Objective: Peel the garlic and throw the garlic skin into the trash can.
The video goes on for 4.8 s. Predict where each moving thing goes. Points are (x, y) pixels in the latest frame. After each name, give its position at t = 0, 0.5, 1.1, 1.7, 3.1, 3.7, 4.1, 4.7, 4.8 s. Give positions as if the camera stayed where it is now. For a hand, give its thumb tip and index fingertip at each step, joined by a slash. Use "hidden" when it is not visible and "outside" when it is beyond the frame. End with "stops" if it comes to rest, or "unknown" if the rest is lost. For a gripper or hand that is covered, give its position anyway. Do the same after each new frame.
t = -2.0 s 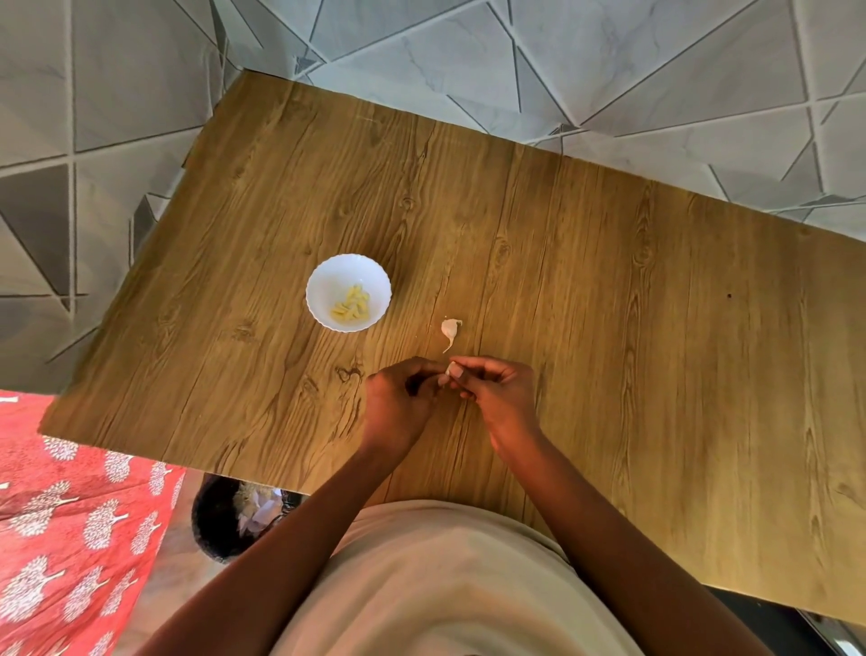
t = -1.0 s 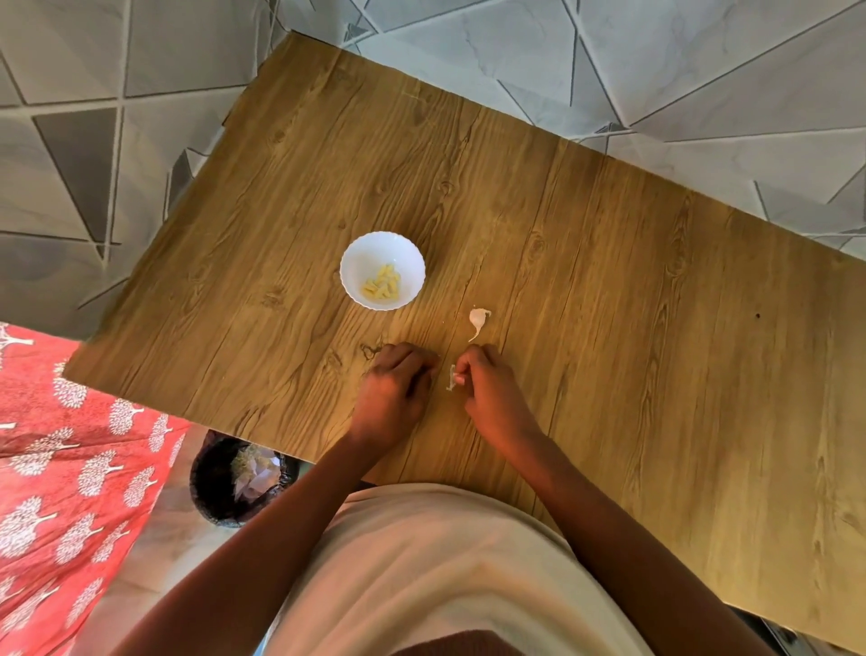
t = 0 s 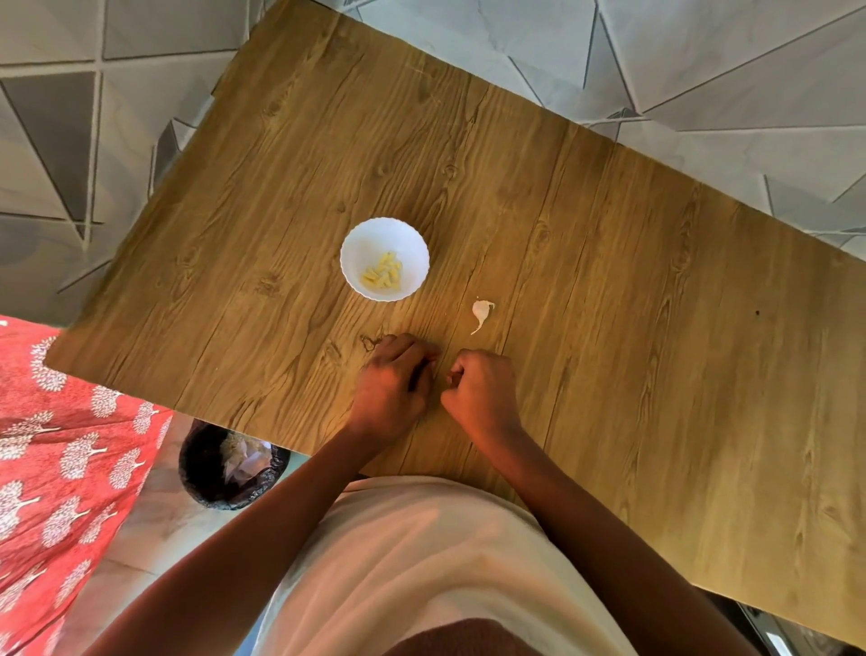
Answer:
small garlic clove: hidden (457, 368) (457, 358) (462, 360) (454, 365) (478, 375) (480, 366) (455, 365) (454, 364)
left hand: (425, 368)/(432, 353) (436, 364)/(446, 352) (449, 356)/(454, 354) (448, 356)/(454, 353) (437, 366)/(454, 365) (459, 377)/(477, 377) (460, 368)/(475, 370) (433, 373)/(451, 369) (433, 371)/(449, 366)
right hand: (452, 385)/(452, 379) (461, 370)/(465, 372) (464, 361)/(459, 364) (476, 366)/(470, 370) (472, 372)/(464, 372) (490, 379)/(484, 386) (486, 373)/(485, 383) (478, 384)/(484, 390) (481, 380)/(471, 378)

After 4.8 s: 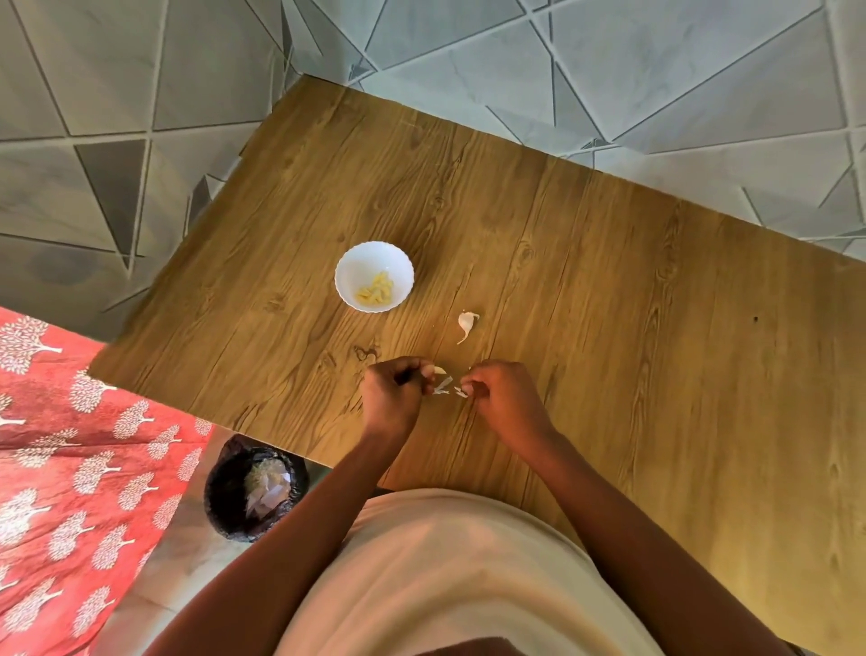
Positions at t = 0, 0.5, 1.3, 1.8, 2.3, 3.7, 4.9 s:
left hand: (419, 377)/(432, 370) (435, 373)/(447, 376) (427, 376)/(445, 374) (433, 384)/(445, 378) (412, 385)/(431, 372) (453, 381)/(455, 360) (444, 378)/(445, 360)
right hand: (466, 386)/(457, 384) (459, 372)/(452, 364) (462, 373)/(451, 383) (467, 379)/(453, 367) (455, 379)/(456, 372) (460, 377)/(455, 363) (461, 374)/(455, 363)

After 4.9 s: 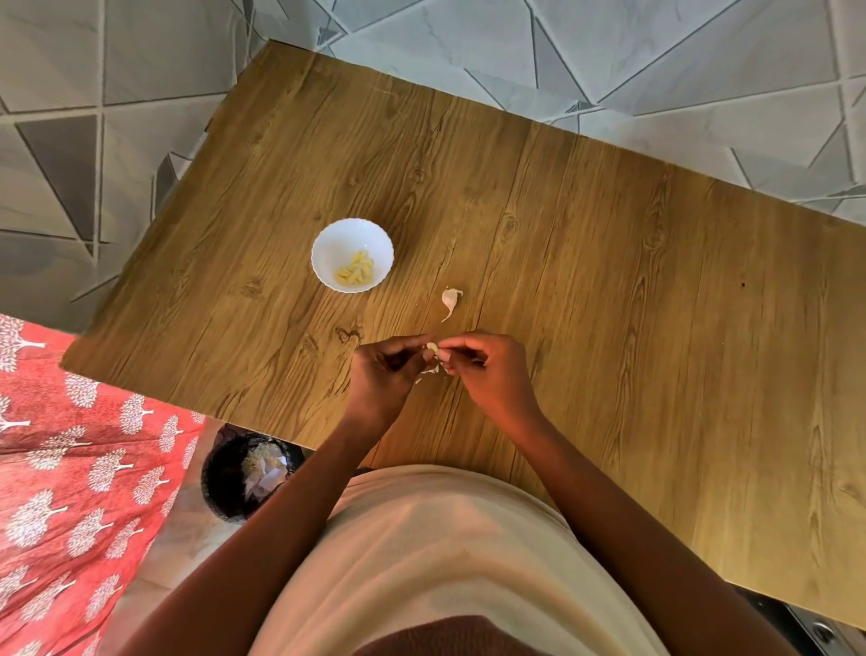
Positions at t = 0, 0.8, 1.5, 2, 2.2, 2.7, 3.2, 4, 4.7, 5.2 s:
small garlic clove: (433, 348) (434, 349) (437, 355) (437, 350) (439, 352) (439, 356) (442, 356) (443, 347) (450, 354) (434, 347)
right hand: (445, 352)/(438, 342) (454, 346)/(448, 341) (441, 359)/(443, 352) (456, 356)/(448, 349) (450, 352)/(444, 338) (448, 357)/(447, 346) (448, 356)/(446, 352) (444, 350)/(454, 340) (478, 329)/(479, 321) (473, 355)/(454, 338)

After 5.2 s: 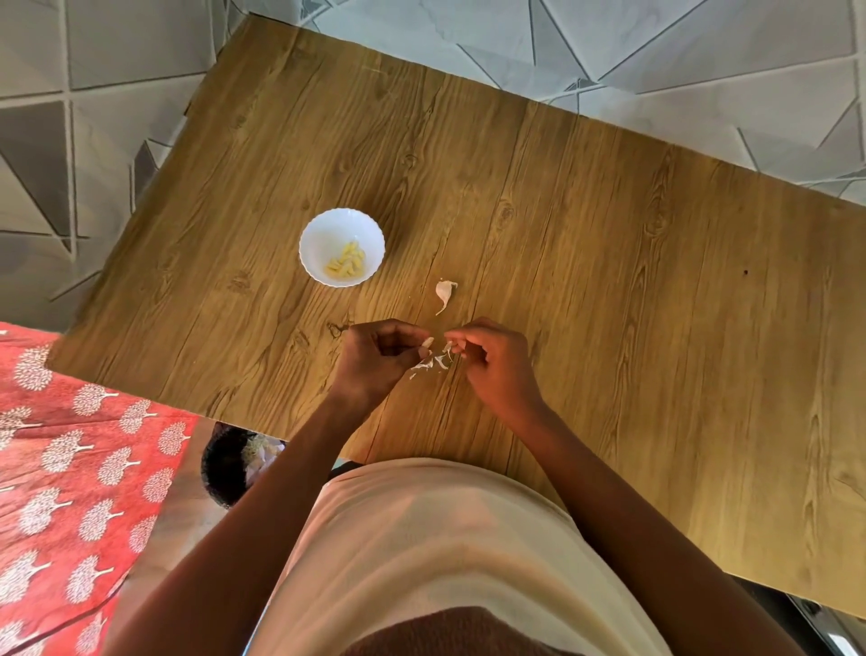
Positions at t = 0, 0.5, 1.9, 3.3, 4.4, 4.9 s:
small garlic clove: (428, 342) (428, 343) (438, 345) (349, 336) stops
papery garlic skins: (433, 363) (433, 363) (433, 363) hidden (379, 443) (347, 422)
left hand: (427, 355)/(425, 338) (430, 354)/(425, 343) (438, 356)/(429, 339) (344, 373)/(342, 361) (358, 365)/(403, 349) (361, 345)/(420, 332)
right hand: (468, 349)/(448, 332) (445, 343)/(438, 329) (445, 349)/(451, 331) (414, 384)/(409, 355) (400, 398)/(380, 388) (385, 379)/(380, 384)

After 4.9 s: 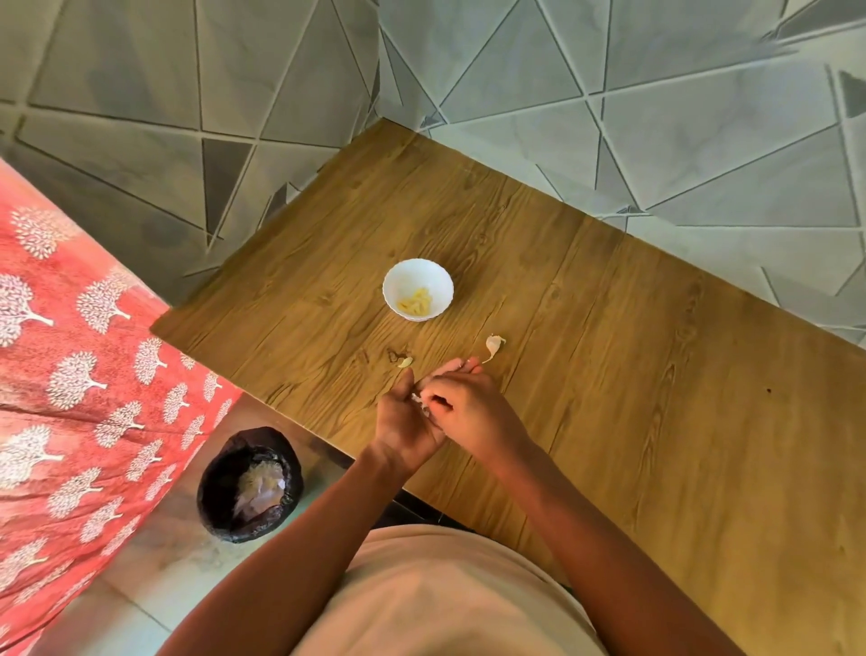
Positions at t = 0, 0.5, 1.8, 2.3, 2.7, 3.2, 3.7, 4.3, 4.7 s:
papery garlic skins: (421, 403) (427, 401) (411, 399) (420, 402) (422, 402) (410, 398) (379, 422) (299, 452) (197, 484)
left hand: (416, 370)/(470, 369) (434, 372)/(468, 374) (409, 369)/(447, 368) (415, 373)/(460, 374) (419, 371)/(462, 370) (409, 372)/(449, 365) (378, 395)/(421, 384) (283, 424)/(328, 406) (163, 467)/(199, 445)
right hand: (435, 400)/(430, 402) (433, 388)/(426, 383) (455, 406)/(446, 404) (445, 394)/(433, 388) (443, 411)/(438, 413) (481, 404)/(475, 390) (461, 436)/(458, 425) (362, 444)/(354, 440) (188, 475)/(173, 477)

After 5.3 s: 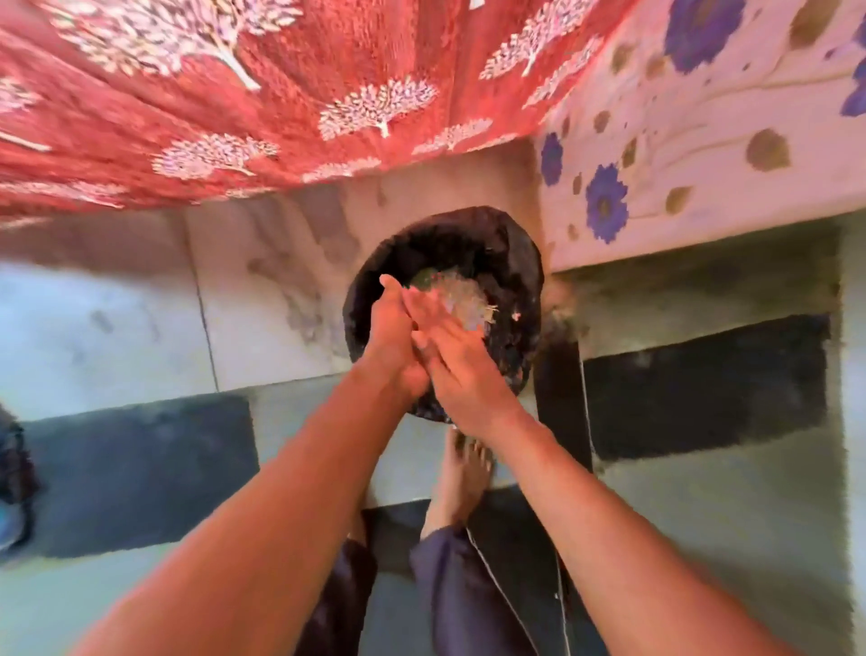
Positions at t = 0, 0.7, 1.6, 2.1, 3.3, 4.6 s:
right hand: (416, 333)/(410, 294) (431, 299)/(423, 289) unknown

